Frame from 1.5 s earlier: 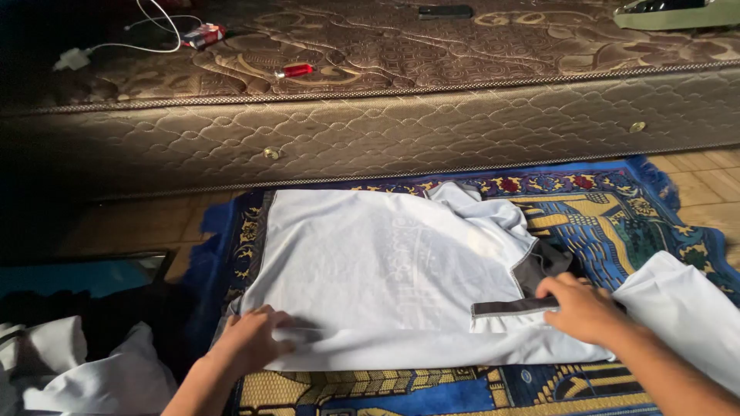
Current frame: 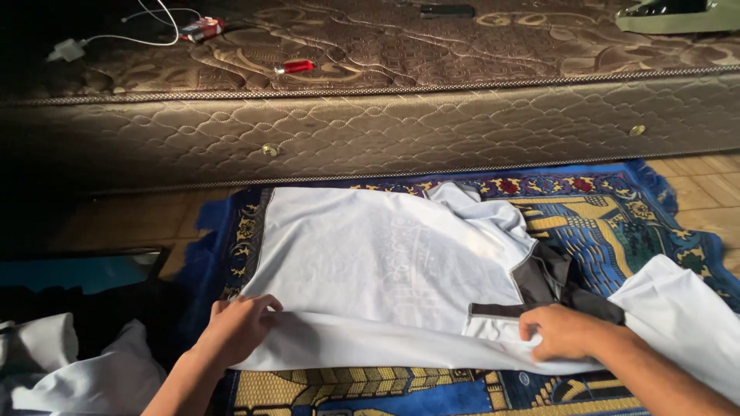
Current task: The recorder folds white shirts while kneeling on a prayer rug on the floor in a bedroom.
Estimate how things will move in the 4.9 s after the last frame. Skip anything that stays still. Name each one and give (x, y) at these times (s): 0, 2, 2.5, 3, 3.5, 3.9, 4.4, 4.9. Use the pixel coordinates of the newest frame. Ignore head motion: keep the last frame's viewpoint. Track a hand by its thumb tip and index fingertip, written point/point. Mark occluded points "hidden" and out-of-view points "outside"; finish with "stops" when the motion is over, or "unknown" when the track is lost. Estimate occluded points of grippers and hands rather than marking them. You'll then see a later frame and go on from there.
white shirt with dark collar and trim: (399, 283) (399, 296) (399, 296) (397, 306) (391, 298) (391, 298) (394, 284) (400, 290)
left hand: (273, 320)/(277, 309) (232, 359)/(226, 365) (221, 355)/(213, 362) (232, 368)/(206, 382) (269, 304)/(260, 269) (297, 277)/(285, 249) (301, 261)/(270, 240) (306, 257)/(285, 234)
right hand: (535, 358)/(530, 338) (570, 355)/(599, 360) (603, 347)/(600, 333) (614, 349)/(618, 321) (495, 274)/(497, 239) (448, 248)/(455, 225) (461, 224)/(465, 214) (460, 215)/(469, 213)

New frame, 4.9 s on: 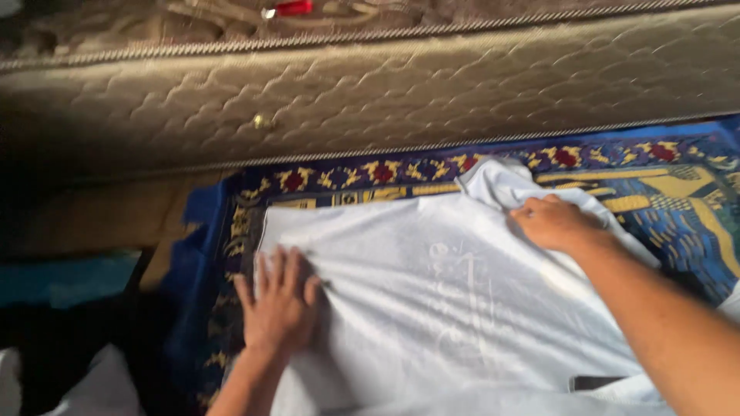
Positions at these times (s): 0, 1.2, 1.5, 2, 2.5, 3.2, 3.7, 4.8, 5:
left hand: (311, 276)/(283, 247) (341, 283)/(326, 245) (340, 283)/(325, 245) (338, 285)/(324, 245) (338, 286)/(324, 247) (337, 284)/(323, 245) (338, 284)/(323, 246) (259, 240)/(245, 233) (241, 235)/(233, 229)
right hand: (512, 211)/(521, 207) (511, 208)/(509, 196) (505, 205)/(510, 167) (526, 180)/(538, 166) (550, 190)/(555, 170) (578, 238)/(578, 212) (624, 208)/(620, 200) (528, 238)/(534, 205) (548, 225)/(549, 197)

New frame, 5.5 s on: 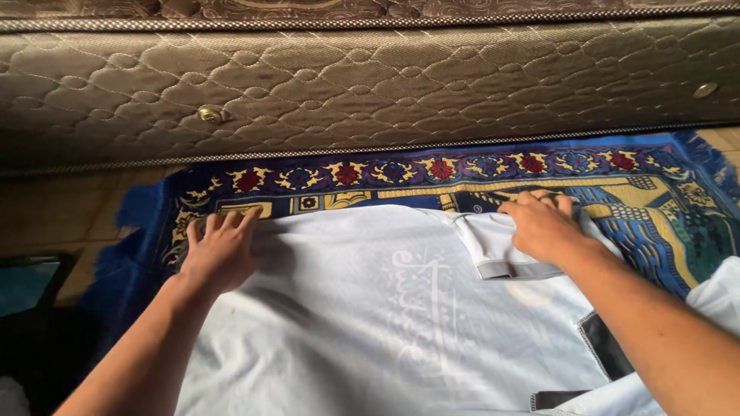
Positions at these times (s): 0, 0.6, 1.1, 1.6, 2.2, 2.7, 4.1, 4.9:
white shirt with dark collar and trim: (395, 321) (395, 340) (403, 387) (420, 394) (412, 402) (420, 385) (416, 346) (421, 358)
left hand: (250, 255)/(259, 206) (243, 273)/(225, 264) (208, 364)/(208, 342) (197, 413)/(198, 385) (226, 351)/(225, 298) (183, 302)/(165, 298) (188, 337)/(159, 327) (154, 379)/(143, 370)
right hand: (523, 233)/(502, 211) (551, 245)/(538, 226) (612, 287)/(604, 282) (631, 367)/(610, 333) (532, 328)/(524, 285) (588, 289)/(600, 284) (562, 309)/(548, 285) (581, 304)/(577, 288)

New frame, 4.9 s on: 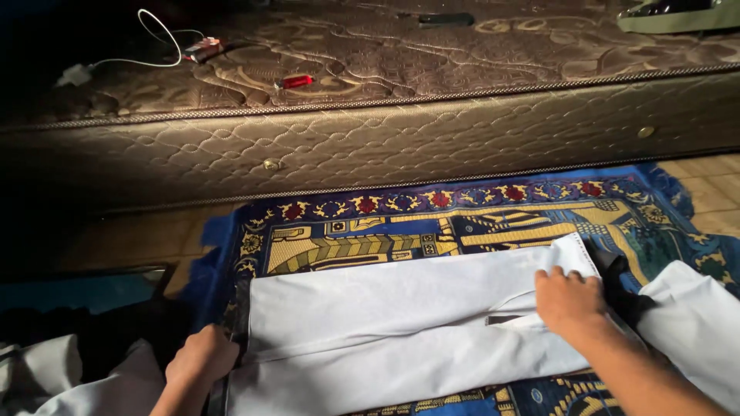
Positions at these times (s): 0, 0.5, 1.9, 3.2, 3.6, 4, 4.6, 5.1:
white shirt with dark collar and trim: (422, 329) (427, 327) (460, 323) (506, 305) (510, 303) (511, 300) (495, 306) (497, 309)
left hand: (232, 340)/(221, 338) (257, 335)/(223, 350) (341, 310)/(350, 316) (425, 309)/(401, 281) (434, 306)/(406, 278) (434, 305)/(426, 315) (411, 316)/(402, 323) (413, 318)/(404, 325)
right hand: (546, 290)/(544, 279) (432, 332)/(441, 292) (369, 329)/(365, 310) (577, 262)/(565, 247) (599, 274)/(592, 271) (577, 275)/(606, 277) (536, 260)/(550, 242) (534, 243)/(546, 257)

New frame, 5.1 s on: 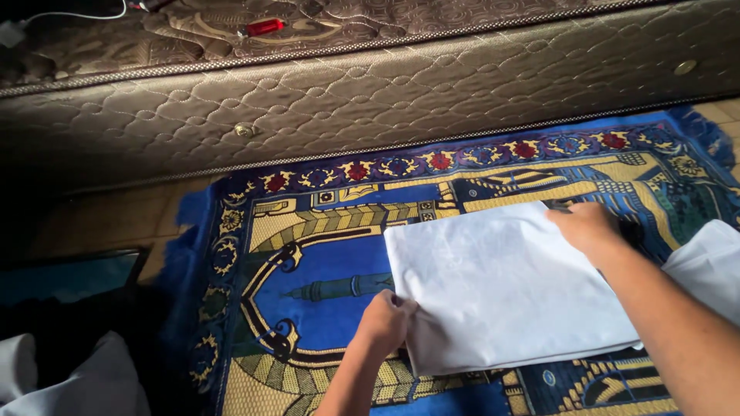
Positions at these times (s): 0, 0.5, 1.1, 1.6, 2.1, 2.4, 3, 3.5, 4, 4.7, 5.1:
white shirt with dark collar and trim: (506, 289) (510, 291) (516, 292) (495, 288) (507, 293) (517, 280) (535, 286) (537, 288) (546, 296) (561, 340) (560, 341)
left hand: (413, 301)/(404, 308) (418, 303)/(404, 311) (416, 297)/(400, 311) (391, 281)/(379, 290) (450, 238)/(438, 223) (531, 272)/(504, 232) (520, 296)/(488, 258) (527, 307)/(494, 261) (509, 301)/(492, 309) (537, 385)/(529, 415) (479, 287)/(453, 278)
right hand: (548, 212)/(562, 227) (566, 214)/(582, 222) (590, 262)/(606, 248) (465, 275)/(482, 239) (486, 219)/(471, 226) (517, 230)/(495, 237) (566, 278)/(552, 258) (520, 255)/(538, 220) (543, 258)/(572, 234) (565, 305)/(569, 302) (601, 368)/(624, 355)

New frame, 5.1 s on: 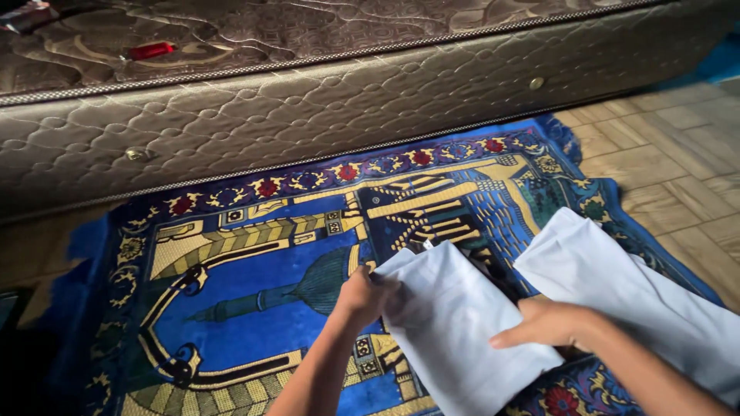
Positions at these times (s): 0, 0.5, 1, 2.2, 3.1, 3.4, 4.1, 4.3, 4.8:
white shirt with dark collar and trim: (462, 324) (549, 294) (683, 315) (659, 312) (656, 312) (654, 310) (681, 308) stops
left hand: (396, 284)/(375, 279) (462, 263)/(454, 253) (584, 260)/(559, 242) (555, 295)/(548, 283) (564, 280)/(554, 272) (558, 278)/(547, 275) (495, 286)/(490, 274) (407, 291)/(403, 277) (187, 333)/(181, 309)
right hand: (496, 342)/(519, 329) (586, 301)/(593, 286) (723, 318)/(719, 309) (695, 324)/(700, 312) (710, 332)/(698, 321) (700, 313)/(719, 282) (648, 287)/(673, 264) (600, 272)/(623, 239) (419, 264)/(433, 220)

